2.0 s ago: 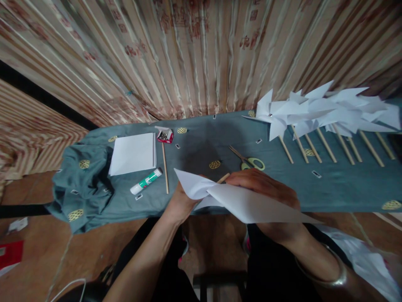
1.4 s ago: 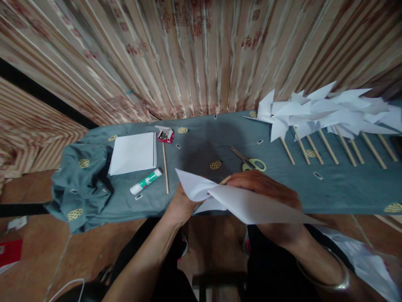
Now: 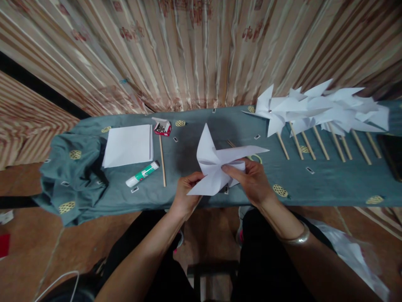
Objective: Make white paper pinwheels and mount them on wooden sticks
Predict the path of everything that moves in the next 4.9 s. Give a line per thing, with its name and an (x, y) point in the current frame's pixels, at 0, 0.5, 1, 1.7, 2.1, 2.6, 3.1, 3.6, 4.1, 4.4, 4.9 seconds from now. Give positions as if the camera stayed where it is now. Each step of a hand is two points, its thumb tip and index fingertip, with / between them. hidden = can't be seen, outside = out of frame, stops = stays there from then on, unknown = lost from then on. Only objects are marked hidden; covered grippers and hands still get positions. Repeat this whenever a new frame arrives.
white paper pinwheel: (220, 165) (219, 165) (219, 166) (219, 167) (225, 159) (219, 153) (215, 150) (220, 149) (218, 147) (210, 139) (205, 134)
wooden stick: hidden (201, 205) (202, 200) hidden hidden hidden hidden (206, 183) (203, 180) (197, 175) (198, 169)
left hand: (219, 184)/(213, 180) (217, 183)/(211, 184) (216, 186)/(210, 179) (217, 184)/(212, 179) (216, 184)/(215, 196) (212, 179)/(211, 192) (209, 176)/(211, 183) (212, 188)/(210, 186) (208, 184)/(207, 182) (202, 179)/(202, 175) (200, 174)/(203, 171)
right hand: (221, 167)/(221, 164) (219, 167)/(221, 164) (218, 167)/(219, 164) (218, 168)/(219, 165) (226, 160)/(228, 158) (219, 155)/(222, 156) (215, 151)/(219, 155) (220, 150)/(221, 151) (224, 149)/(221, 147) (222, 157)/(219, 152) (214, 165)/(214, 161)

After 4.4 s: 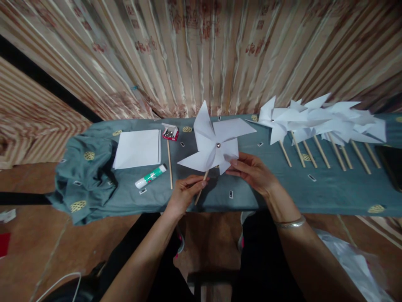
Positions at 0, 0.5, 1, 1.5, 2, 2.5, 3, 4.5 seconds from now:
white paper pinwheel: (219, 145) (214, 140) (212, 142) (219, 146) (213, 143) (217, 144) (223, 148) (222, 123)
wooden stick: (205, 178) (205, 172) (202, 185) (205, 189) (205, 173) (208, 174) (207, 191) (229, 164)
left hand: (210, 182)/(209, 179) (208, 178)/(210, 174) (207, 178)/(209, 178) (212, 182)/(211, 183) (208, 179)/(209, 175) (211, 181)/(212, 179) (215, 184)/(215, 185) (227, 171)/(224, 164)
right hand: (230, 162)/(226, 157) (222, 169)/(222, 166) (238, 161)/(237, 166) (241, 154)/(242, 154) (219, 181)/(218, 185) (266, 148)/(262, 151) (248, 152)/(248, 149) (228, 178)/(228, 182)

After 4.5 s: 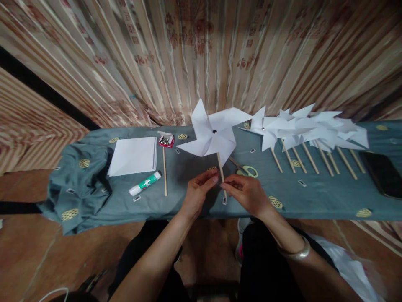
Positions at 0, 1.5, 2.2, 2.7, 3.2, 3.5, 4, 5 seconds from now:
white paper pinwheel: (214, 132) (253, 130) stops
wooden stick: (221, 170) (261, 155) (264, 159) stops
square white paper sheet: hidden hidden hidden hidden hidden (132, 159) (131, 159) (200, 143)
left hand: (220, 178)/(217, 171) (220, 182)/(216, 175) (201, 184)/(200, 176) (199, 194)/(202, 192) (188, 192)/(195, 194) (175, 192)/(181, 192) (180, 190)/(185, 191) (199, 181)/(204, 180)
right hand: (221, 185)/(222, 189) (262, 163)/(264, 168) (265, 161)/(271, 164) (218, 170)/(217, 171) unknown

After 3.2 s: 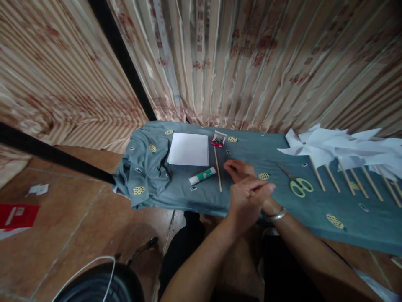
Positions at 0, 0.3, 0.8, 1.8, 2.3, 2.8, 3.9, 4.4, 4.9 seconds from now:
square white paper sheet: hidden (188, 149) (188, 149) (286, 144) (269, 177) (269, 186) (257, 175) stops
left hand: (276, 186)/(279, 191) (263, 185)/(271, 185) (268, 184)/(274, 185) (278, 179)/(280, 179) (250, 190)/(257, 171) (251, 201)/(255, 197) (267, 209)/(269, 191) (266, 210)/(264, 190) (265, 212)/(261, 190)

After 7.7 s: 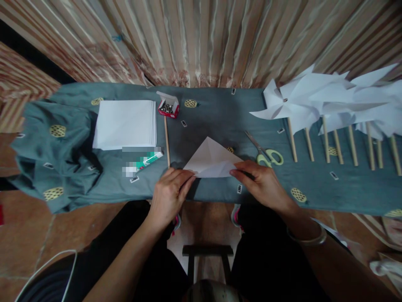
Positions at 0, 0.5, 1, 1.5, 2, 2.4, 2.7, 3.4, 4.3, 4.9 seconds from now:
left hand: (195, 178)/(197, 175) (192, 175)/(194, 176) (195, 172)/(197, 159) (218, 188)/(220, 168) (219, 188)/(219, 166) (219, 190)/(218, 167) (220, 190)/(218, 168) (219, 190)/(217, 167) (197, 198)/(197, 175) (187, 201)/(187, 182)
right hand: (232, 172)/(228, 173) (231, 168)/(227, 169) (228, 159)/(225, 160) (227, 157)/(225, 158) (226, 155)/(224, 156) (226, 156)/(224, 155) (226, 155)/(226, 154) (226, 158)/(227, 149) (248, 161)/(255, 139) (235, 169)/(233, 156)

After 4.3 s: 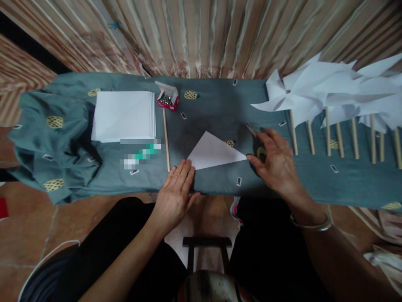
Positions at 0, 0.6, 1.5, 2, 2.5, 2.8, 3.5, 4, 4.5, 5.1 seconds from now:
square white paper sheet: (212, 153) (209, 154) (206, 155) (204, 159) (219, 165) (225, 164) (220, 141) (210, 127) (211, 137) (209, 129)
scissors with pale green handles: (261, 144) (261, 144) (261, 144) (261, 144) (261, 144) (261, 145) (262, 147) (260, 147) (254, 152) (249, 146)
left hand: (196, 190)/(197, 168) (186, 193)/(186, 175) (180, 187)/(178, 180) (182, 169)/(179, 150) (205, 172)/(190, 143) (219, 172)/(213, 172) (209, 149)/(200, 143) (202, 139)/(195, 137) (200, 143)/(194, 139) (196, 135)/(192, 137)
right hand: (248, 153)/(256, 131) (234, 162)/(233, 148) (236, 160)/(232, 151) (229, 163)/(224, 153) (252, 156)/(244, 154) (259, 156)/(255, 154) (265, 152)/(262, 145) (264, 156)/(261, 145) (251, 152)/(245, 141) (230, 159)/(238, 142)

